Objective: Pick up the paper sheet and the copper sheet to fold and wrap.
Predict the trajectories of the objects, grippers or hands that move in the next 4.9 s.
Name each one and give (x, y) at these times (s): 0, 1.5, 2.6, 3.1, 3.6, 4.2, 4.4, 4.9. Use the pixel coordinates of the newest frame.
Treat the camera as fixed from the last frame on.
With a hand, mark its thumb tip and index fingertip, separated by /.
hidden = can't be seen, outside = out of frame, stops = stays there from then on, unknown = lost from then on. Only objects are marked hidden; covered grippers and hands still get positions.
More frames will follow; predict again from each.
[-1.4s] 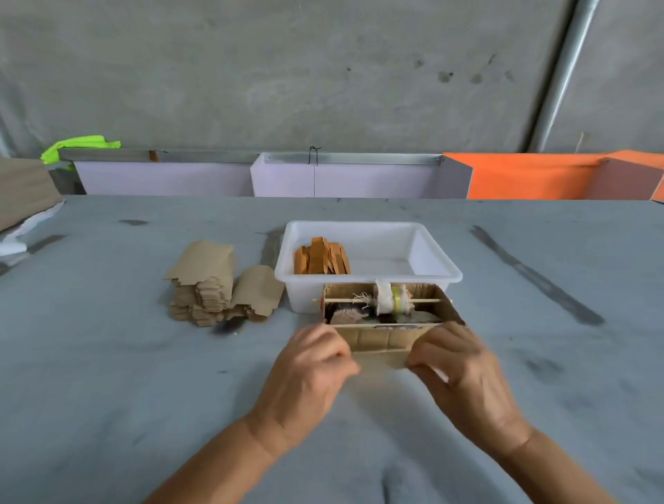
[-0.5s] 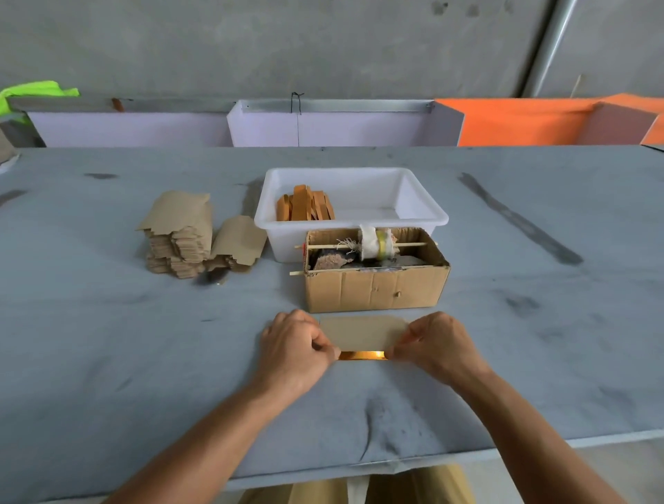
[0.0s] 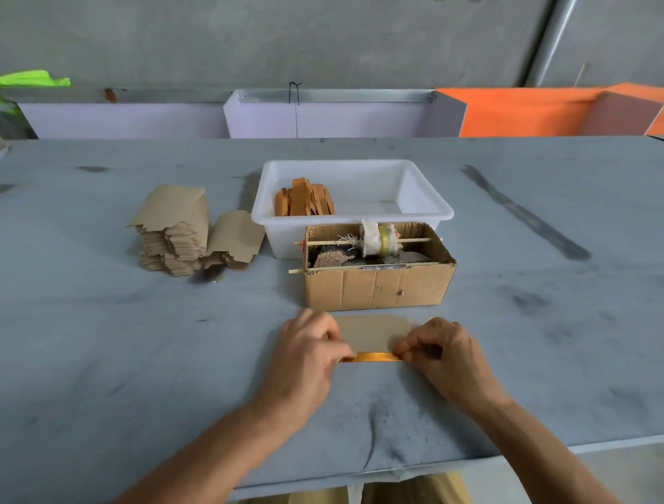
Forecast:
copper foil paper sheet: (370, 339) (365, 370) (363, 359) (363, 363) (363, 363) (363, 362) (353, 361) (361, 324)
left hand: (335, 357)/(351, 360) (353, 344)/(340, 332) (335, 326)/(346, 331) (313, 361)/(318, 364) (314, 340)/(328, 340) (321, 326)/(338, 316) (303, 333)/(334, 319) (328, 327)/(329, 325)
right hand: (409, 356)/(394, 355) (389, 350)/(392, 335) (397, 342)/(390, 345) (407, 343)/(405, 358) (400, 342)/(368, 337) (423, 373)/(395, 360) (390, 378)/(380, 359) (412, 326)/(409, 339)

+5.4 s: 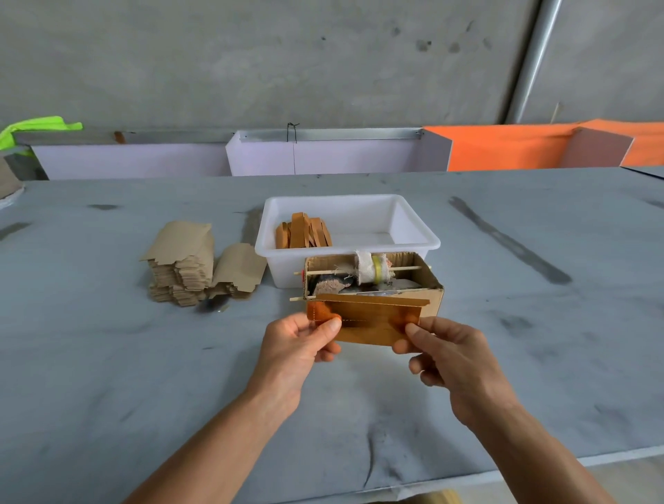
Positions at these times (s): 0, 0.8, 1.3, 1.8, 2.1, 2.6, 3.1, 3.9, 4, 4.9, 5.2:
copper foil paper sheet: (367, 319) (370, 316) (363, 313) (360, 317) (358, 309) (365, 311) (363, 312) (377, 317) (373, 320) (375, 321) (376, 316)
left hand: (339, 322)/(337, 321) (345, 324)/(346, 327) (344, 323)/(340, 325) (343, 330)/(340, 323) (339, 319)/(333, 305) (362, 318)/(341, 304) (342, 314)/(338, 312) (339, 304)/(348, 314) (342, 311)/(347, 320) (358, 334)/(356, 312) (365, 334)/(348, 308)
right hand: (406, 325)/(399, 327) (403, 323)/(399, 327) (396, 328)/(399, 334) (389, 327)/(407, 321) (386, 321)/(413, 297) (360, 323)/(374, 314) (385, 325)/(381, 325) (389, 325)/(382, 312) (383, 329)/(376, 317) (372, 332)/(372, 339) (374, 326)/(383, 337)

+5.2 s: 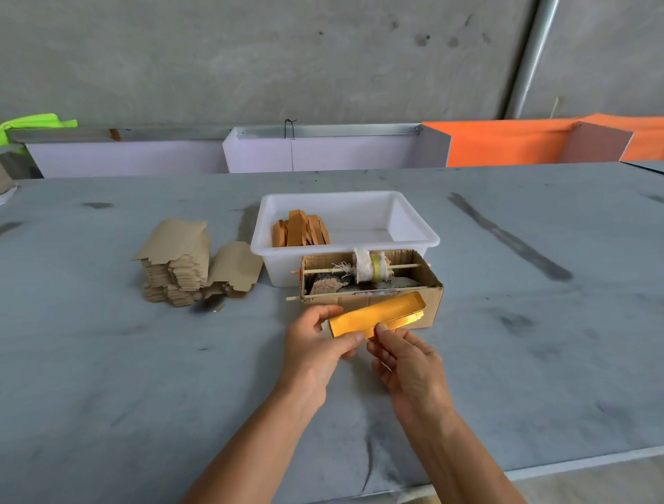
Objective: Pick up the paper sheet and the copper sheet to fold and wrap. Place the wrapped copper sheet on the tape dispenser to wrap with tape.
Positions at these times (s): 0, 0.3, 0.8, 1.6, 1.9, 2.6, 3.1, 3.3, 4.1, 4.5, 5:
copper foil paper sheet: (376, 315) (370, 304) (316, 264) (318, 263) (319, 260) (327, 262) (328, 264) (329, 264) (334, 268) (344, 279) (345, 291)
left hand: (365, 334)/(347, 307) (358, 316)/(348, 306) (318, 270)/(309, 270) (319, 267)/(312, 267) (319, 264)/(312, 264) (329, 264)/(320, 267) (332, 267)/(324, 269) (332, 267)/(325, 269) (337, 271)/(330, 272) (343, 284)/(337, 281) (352, 295)/(349, 295)
right hand: (374, 325)/(383, 337) (377, 315)/(380, 315) (400, 265)/(391, 266) (391, 279)/(396, 277) (394, 273)/(394, 274) (388, 271)/(394, 258) (383, 297)/(403, 281) (383, 300)/(402, 284) (393, 320)/(389, 316) (369, 305)/(370, 300) (356, 300)/(354, 289)

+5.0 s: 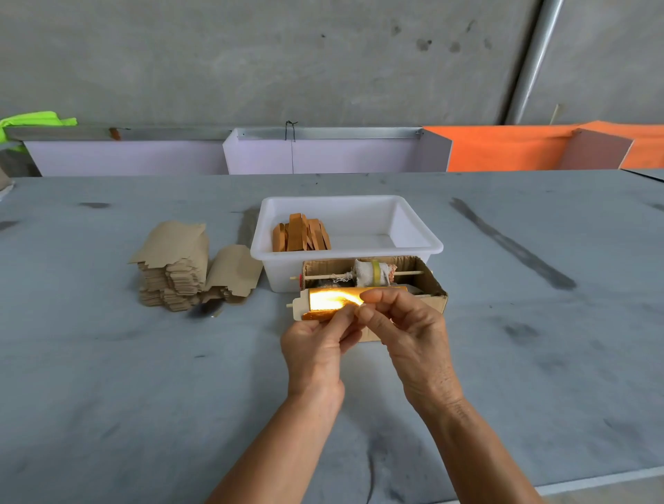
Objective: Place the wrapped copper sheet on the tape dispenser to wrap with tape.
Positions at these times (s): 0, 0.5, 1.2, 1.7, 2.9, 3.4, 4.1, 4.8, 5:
copper foil paper sheet: (348, 300) (350, 299) (351, 300) (349, 301) (354, 302) (364, 312) stops
left hand: (354, 304)/(351, 304) (349, 304)/(347, 301) (350, 305)/(347, 305) (351, 305)/(352, 302) (355, 295)/(337, 298) (364, 307)/(343, 309) (366, 312)/(351, 313) (353, 310)/(345, 314) (348, 312)/(342, 317)
right hand: (359, 310)/(357, 299) (360, 317)/(358, 299) (358, 320)/(355, 299) (358, 322)/(354, 297) (361, 317)/(392, 285) (364, 326)/(379, 315) (363, 326)/(369, 320) (364, 326)/(372, 321) (366, 324)/(377, 314)

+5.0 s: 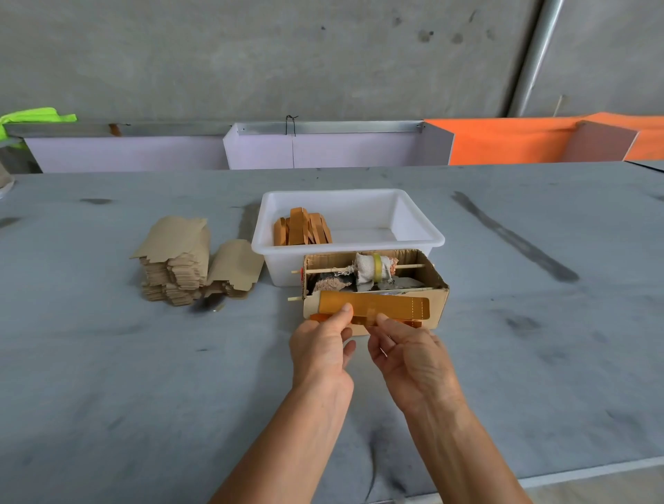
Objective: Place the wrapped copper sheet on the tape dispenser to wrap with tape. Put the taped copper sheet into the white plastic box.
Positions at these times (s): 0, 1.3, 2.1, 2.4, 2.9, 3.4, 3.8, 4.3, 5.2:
copper foil paper sheet: (370, 309) (374, 317) (347, 239) (325, 206) (300, 203) (301, 228) stops
left hand: (350, 305)/(344, 310) (358, 316)/(348, 323) (321, 261)/(317, 260) (304, 228)/(307, 228) (279, 217)/(285, 220) (303, 235)/(297, 233) (313, 256)/(311, 238) (282, 257)/(284, 234) (197, 304)/(208, 286)
right hand: (368, 316)/(379, 307) (367, 322)/(378, 314) (359, 228)/(358, 237) (329, 230)/(327, 228) (312, 219)/(312, 217) (318, 226)/(319, 232) (349, 237)/(365, 261) (304, 222)/(303, 227) (225, 280)/(227, 284)

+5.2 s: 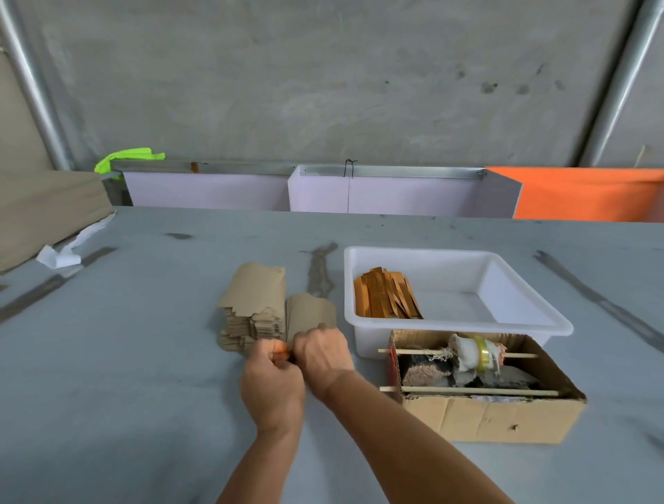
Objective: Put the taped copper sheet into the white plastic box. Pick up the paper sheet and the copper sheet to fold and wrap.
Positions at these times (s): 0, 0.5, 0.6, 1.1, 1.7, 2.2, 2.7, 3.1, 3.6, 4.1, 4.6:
copper foil paper sheet: (310, 315) (313, 317) (310, 318) (331, 321) (439, 392) (482, 426) outside (486, 496) (486, 503) outside outside
left hand: (276, 368)/(289, 351) (286, 369)/(292, 349) (284, 364)/(284, 343) (300, 319)/(267, 305) (388, 352)/(390, 365) (438, 435)/(451, 444) outside outside outside outside (469, 497)/(469, 478)
right hand: (302, 342)/(302, 344) (309, 343)/(307, 343) (318, 335)/(311, 334) (363, 307)/(362, 320) (485, 369)/(481, 375) (550, 453)/(558, 461) outside outside outside outside outside

